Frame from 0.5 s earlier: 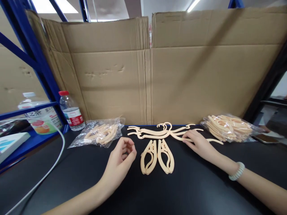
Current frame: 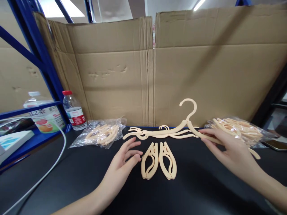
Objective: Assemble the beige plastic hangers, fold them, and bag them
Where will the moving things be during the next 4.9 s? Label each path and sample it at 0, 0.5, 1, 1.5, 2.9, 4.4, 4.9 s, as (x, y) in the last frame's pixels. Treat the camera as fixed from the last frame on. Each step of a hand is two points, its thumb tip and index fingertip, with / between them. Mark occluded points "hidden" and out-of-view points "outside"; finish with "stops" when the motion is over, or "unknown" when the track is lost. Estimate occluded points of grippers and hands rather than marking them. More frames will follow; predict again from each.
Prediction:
beige plastic folding hanger: (187, 122) (169, 142) (164, 140) (162, 138) (167, 189) (184, 160) (184, 161)
left hand: (140, 152)/(137, 139) (144, 162)/(148, 145) (142, 153)/(142, 160) (140, 151)/(140, 158) (162, 170)/(163, 173) (160, 207)/(173, 182) outside/(176, 185)
right hand: (203, 140)/(199, 134) (194, 157)/(182, 150) (197, 150)/(191, 148) (200, 150)/(188, 144) (181, 207)/(165, 186) (186, 165)/(177, 157) (186, 177)/(175, 159)

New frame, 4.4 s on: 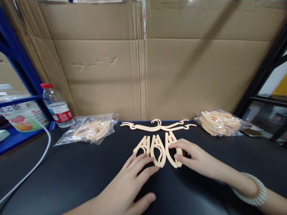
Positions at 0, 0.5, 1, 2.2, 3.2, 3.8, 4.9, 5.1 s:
beige plastic folding hanger: (174, 150) (173, 151) (169, 151) stops
beige plastic folding hanger: (142, 149) (139, 149) (137, 149) (136, 146) (135, 150) stops
beige plastic folding hanger: (158, 151) (155, 152) (153, 150) (151, 147) (150, 150) stops
left hand: (150, 194)/(163, 170) (153, 209)/(165, 173) (151, 205)/(161, 169) (147, 188)/(156, 164) (121, 152)/(133, 144) (123, 151)/(134, 145) stops
right hand: (175, 155)/(167, 148) (175, 165)/(165, 150) (173, 169)/(163, 155) (173, 166)/(163, 153) (176, 151)/(169, 144) (177, 152)/(167, 143) (181, 137)/(177, 127) (180, 137)/(176, 131)

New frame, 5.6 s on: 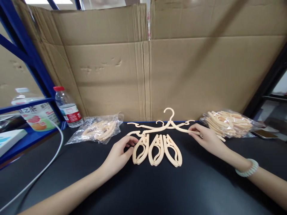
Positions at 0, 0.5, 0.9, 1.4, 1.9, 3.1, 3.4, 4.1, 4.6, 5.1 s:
beige plastic folding hanger: (170, 123) (170, 122) (164, 129) (163, 129) (163, 128) (163, 129) (165, 142) (163, 164) (161, 163) (160, 163)
left hand: (132, 147)/(138, 144) (133, 140)/(133, 132) (139, 145)/(137, 129) (139, 145)/(140, 137) (139, 145)/(140, 138) (141, 143)/(139, 144) (140, 143)/(139, 145) (154, 155)/(155, 156) (156, 161)/(155, 154) (155, 158)/(153, 156)
right hand: (189, 132)/(190, 133) (192, 133)/(188, 130) (189, 140)/(183, 137) (192, 136)/(187, 133) (194, 136)/(193, 135) (188, 138)/(186, 131) (190, 137)/(186, 133) (179, 171)/(171, 169) (176, 180)/(163, 161) (178, 187)/(164, 169)

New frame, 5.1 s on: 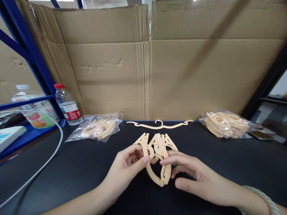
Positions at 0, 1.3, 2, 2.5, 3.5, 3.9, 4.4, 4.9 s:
beige plastic folding hanger: (171, 143) (171, 143) (170, 148) (167, 145) (166, 143) stops
beige plastic folding hanger: (158, 161) (188, 148) (184, 147) (181, 143) (179, 141) stops
left hand: (153, 156)/(151, 154) (146, 167)/(157, 161) (152, 193)/(160, 162) (155, 194)/(158, 162) (154, 183)/(156, 158) (154, 184)/(157, 158) (150, 180)/(160, 161) (148, 179)/(160, 165)
right hand: (175, 183)/(161, 166) (187, 145)/(194, 150) (180, 163)/(174, 150) (173, 185)/(168, 156) unknown

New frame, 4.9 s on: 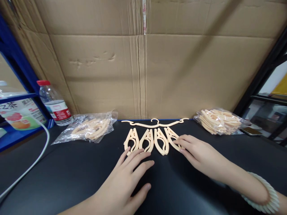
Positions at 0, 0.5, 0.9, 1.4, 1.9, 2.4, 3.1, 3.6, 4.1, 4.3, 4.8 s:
beige plastic folding hanger: (158, 125) (158, 125) (158, 125) (158, 125) (157, 125) (159, 121) (174, 113) (165, 130) (160, 135) (157, 132) (156, 130)
left hand: (143, 181)/(155, 166) (143, 181)/(155, 166) (143, 179)/(155, 166) (142, 177)/(154, 168) (142, 177)/(153, 171) (141, 178)/(153, 170) (122, 141)/(117, 128) (128, 144)/(121, 127) (133, 151)/(135, 134) (133, 149)/(136, 137) (133, 145)/(135, 136)
right hand: (182, 148)/(173, 146) (180, 152)/(173, 152) (179, 149)/(174, 150) (181, 132)/(174, 128) (175, 126)/(170, 123) (174, 122)/(174, 124) (188, 126)/(185, 124) (183, 140)/(179, 140) (182, 146)/(173, 144) (185, 142)/(176, 139) (194, 139)/(183, 137)

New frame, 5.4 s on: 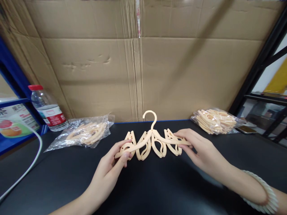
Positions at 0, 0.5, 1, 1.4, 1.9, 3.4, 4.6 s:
beige plastic folding hanger: (152, 132) (154, 134) (158, 154) (154, 170) (154, 176) (151, 172) (114, 148)
left hand: (130, 150)/(132, 143) (131, 153)/(134, 144) (130, 160)/(136, 154) (134, 162)/(138, 156) (139, 166)/(141, 158) (145, 167)/(148, 159) (113, 140)/(112, 140)
right hand: (182, 143)/(174, 137) (182, 139)/(177, 135) (184, 138)/(182, 131) (176, 150)/(174, 137) (171, 186)/(167, 181) outside/(152, 181) (178, 175)/(164, 157)

